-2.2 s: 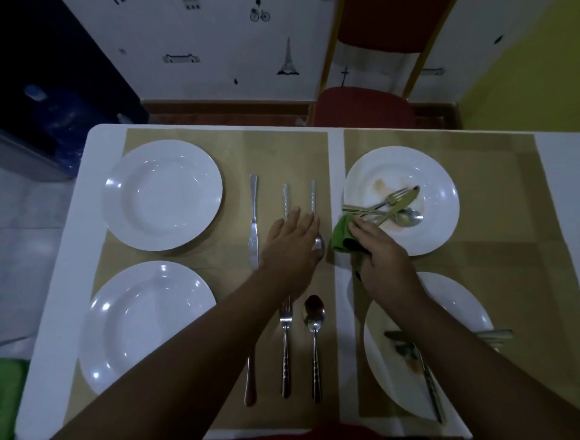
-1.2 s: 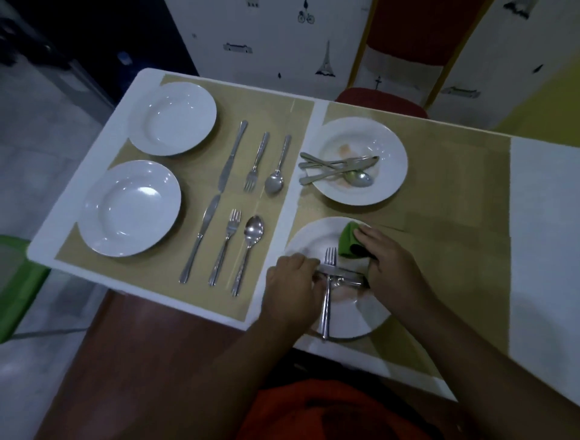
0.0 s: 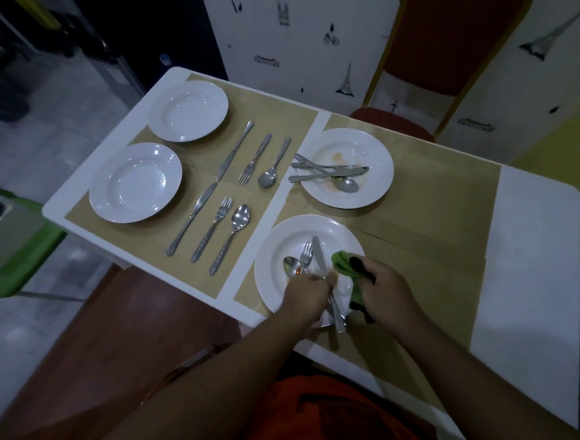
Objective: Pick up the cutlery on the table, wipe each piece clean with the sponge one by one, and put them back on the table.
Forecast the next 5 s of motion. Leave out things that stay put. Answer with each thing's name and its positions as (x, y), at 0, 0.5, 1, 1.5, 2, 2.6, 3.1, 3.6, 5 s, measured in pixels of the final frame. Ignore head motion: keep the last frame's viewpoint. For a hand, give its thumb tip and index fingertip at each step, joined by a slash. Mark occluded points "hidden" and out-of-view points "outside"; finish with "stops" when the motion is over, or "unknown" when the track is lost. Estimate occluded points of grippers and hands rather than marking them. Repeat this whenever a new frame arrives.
green sponge: (348, 267) (324, 247) (293, 249) (278, 250) (392, 263) (417, 306) (410, 309) (400, 293) (314, 249)
steel table knife: (325, 277) (301, 277) (277, 270) (270, 266) (350, 278) (400, 296) (389, 287) stops
steel fork: (304, 263) (304, 263) (304, 263) (304, 263) (304, 263) (304, 263) (304, 263) (304, 263) (288, 273)
left hand: (329, 281)/(332, 295) (295, 290)/(301, 296) (268, 274)/(273, 273) (269, 270)/(271, 274) (343, 293)/(349, 287) (392, 317)/(391, 301) (377, 321)/(396, 280) (359, 304)/(354, 285) (283, 283)/(291, 280)
right hand: (359, 274)/(343, 255) (345, 267)/(328, 237) (308, 274)/(298, 241) (297, 274)/(285, 239) (410, 294)/(405, 254) (438, 329)/(428, 292) (427, 335)/(420, 295) (421, 321)/(414, 280) (334, 269)/(324, 234)

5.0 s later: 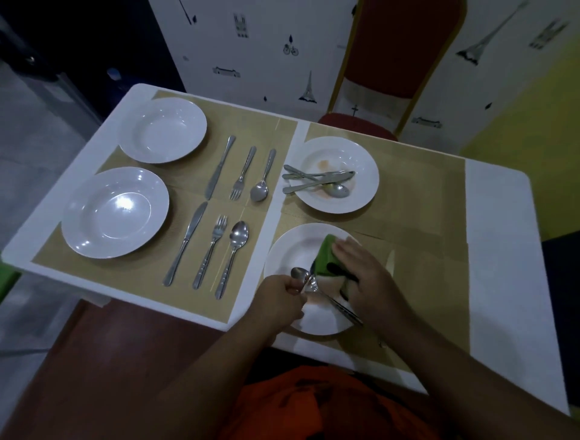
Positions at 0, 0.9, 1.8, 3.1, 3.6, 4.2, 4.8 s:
green sponge: (328, 258) (392, 278) (439, 304) (337, 281) (317, 271) (311, 268) (317, 269)
steel fork: (304, 285) (364, 292) (417, 302) stops
steel spoon: (327, 297) (327, 297) (327, 297) (314, 300) (302, 296) (299, 288) (301, 290)
left hand: (301, 295)/(307, 291) (364, 299)/(364, 292) (416, 325)/(416, 288) (313, 314)/(322, 302) (298, 306)/(309, 300) (292, 290)/(305, 292) (297, 293)/(305, 296)
right hand: (351, 274)/(335, 242) (415, 303)/(404, 264) (458, 327)/(446, 291) (363, 294)/(339, 265) (342, 291)/(318, 262) (336, 286)/(315, 256) (338, 291)/(320, 262)

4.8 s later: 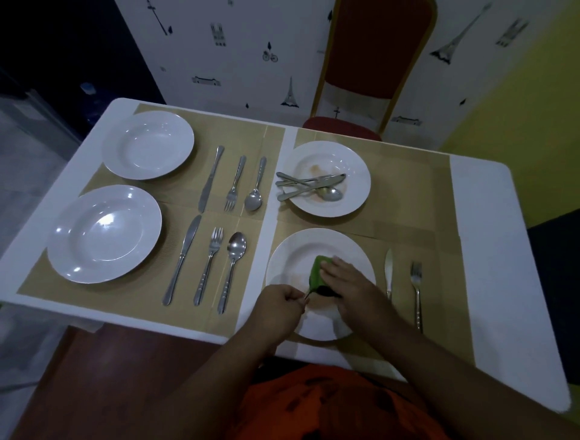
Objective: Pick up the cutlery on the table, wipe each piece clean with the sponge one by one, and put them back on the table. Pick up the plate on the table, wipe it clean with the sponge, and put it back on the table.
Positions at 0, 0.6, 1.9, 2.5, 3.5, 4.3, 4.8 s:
green sponge: (320, 275) (437, 292) (459, 278) (346, 302) (301, 292) (349, 274) (330, 296)
steel spoon: (305, 298) (405, 294) (447, 301) stops
white deep plate: (321, 284) (321, 284) (321, 284) (323, 283) (323, 267) (340, 283) (342, 257)
left hand: (302, 301)/(311, 303) (412, 305)/(416, 302) (442, 309)/(429, 276) (303, 305)/(272, 277) (271, 272)/(284, 281) (290, 281)/(300, 279) (290, 264)/(300, 262)
right hand: (343, 295)/(322, 267) (460, 319)/(447, 281) (479, 300)/(469, 264) (371, 309)/(348, 284) (317, 309)/(299, 286) (367, 289)/(350, 260) (358, 311)/(328, 280)

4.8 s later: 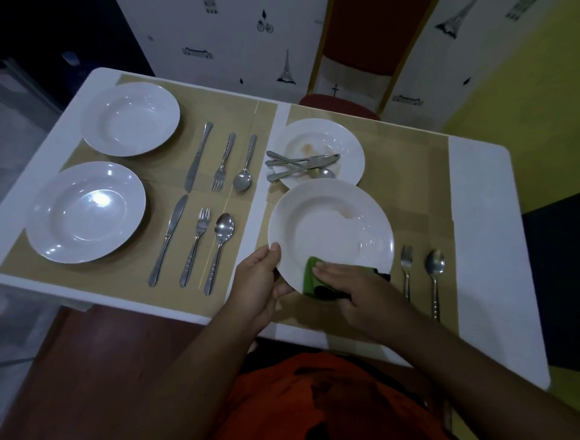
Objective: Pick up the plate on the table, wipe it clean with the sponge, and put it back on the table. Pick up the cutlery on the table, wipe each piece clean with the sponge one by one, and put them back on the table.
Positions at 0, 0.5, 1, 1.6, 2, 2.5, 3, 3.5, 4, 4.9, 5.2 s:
green sponge: (316, 279) (352, 252) (327, 236) (314, 206) (304, 227) (324, 224) (334, 257) (321, 266) (316, 262) (325, 243) (326, 180)
white deep plate: (331, 239) (329, 255) (348, 264) (355, 253) (351, 253) (336, 248) (308, 259) (311, 264) (312, 271) stops
left hand: (277, 246)/(288, 244) (276, 250)/(286, 249) (291, 259)/(303, 256) (298, 247)/(313, 248) (290, 247)/(306, 246) (279, 249)/(293, 247) (260, 260)/(272, 264) (273, 270)/(259, 244) (292, 290)/(293, 257) (303, 251)/(310, 226) (301, 182)/(299, 174)
right hand: (344, 294)/(315, 263) (370, 272)/(352, 238) (347, 255)/(332, 221) (326, 227)/(324, 190) (316, 247)/(311, 211) (335, 241)/(329, 210) (351, 271)/(333, 240) (332, 280)/(323, 248) (316, 276)/(313, 265) (331, 258)/(329, 232) (346, 195)/(337, 171)

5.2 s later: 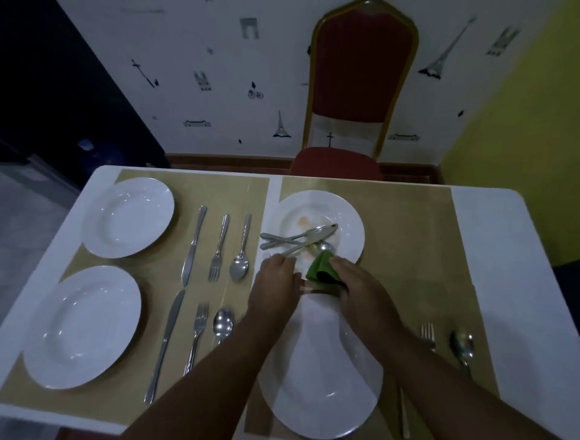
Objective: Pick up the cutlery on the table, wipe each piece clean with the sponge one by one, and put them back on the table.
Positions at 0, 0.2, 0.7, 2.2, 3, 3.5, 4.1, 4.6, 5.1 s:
green sponge: (323, 269) (318, 250) (302, 235) (414, 246) (413, 259) (410, 258) (415, 251) (342, 234) (324, 224)
steel table knife: (304, 243) (306, 241) (318, 228) (392, 247) (391, 243) (387, 234) stops
left hand: (296, 271)/(294, 260) (294, 247)/(292, 242) (294, 252)/(304, 253) (390, 242)/(396, 251) (396, 264)/(395, 252) (397, 270)/(393, 239) (388, 264)/(384, 231) (297, 237)/(293, 228) (294, 231)/(294, 237)
right hand: (345, 283)/(332, 257) (338, 263)/(328, 239) (324, 254)/(308, 228) (429, 268)/(424, 234) (427, 279)/(416, 251) (424, 276)/(419, 245) (431, 266)/(427, 236) (362, 246)/(349, 219) (338, 236)/(332, 209)

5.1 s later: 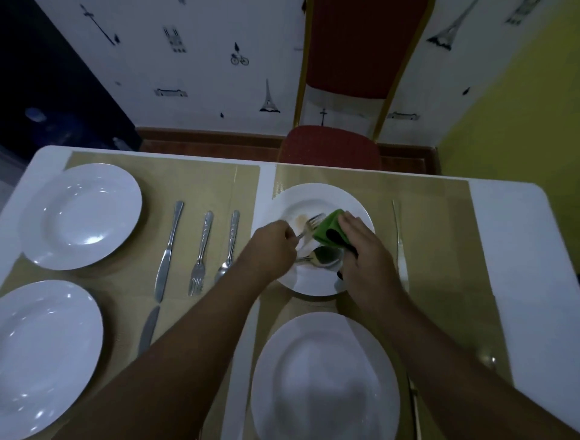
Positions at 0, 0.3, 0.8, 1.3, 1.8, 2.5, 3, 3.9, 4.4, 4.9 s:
green sponge: (333, 231) (311, 235) (299, 238) (362, 234) (443, 259) (454, 261) (465, 262) (351, 252) (320, 240) (304, 247)
steel fork: (299, 236) (287, 263) (293, 257) (321, 247) (400, 289) (430, 251) stops
steel spoon: (306, 258) (306, 258) (306, 258) (306, 258) (306, 258) (306, 258) (306, 258) (299, 257) (296, 267) (291, 266)
left hand: (294, 236)/(294, 244) (289, 252)/(301, 257) (288, 260)/(298, 260) (319, 246)/(321, 251) (412, 274)/(403, 264) (438, 272)/(432, 252) (446, 276)/(431, 243) (286, 258)/(282, 257) (285, 271)/(300, 274) (285, 270)/(299, 272)
right hand: (350, 247)/(343, 212) (332, 256)/(316, 224) (317, 260)/(304, 226) (378, 249)/(374, 217) (464, 281)/(457, 244) (472, 289)/(462, 251) (488, 281)/(480, 245) (376, 268)/(360, 233) (342, 265)/(323, 233) (325, 268)/(306, 236)

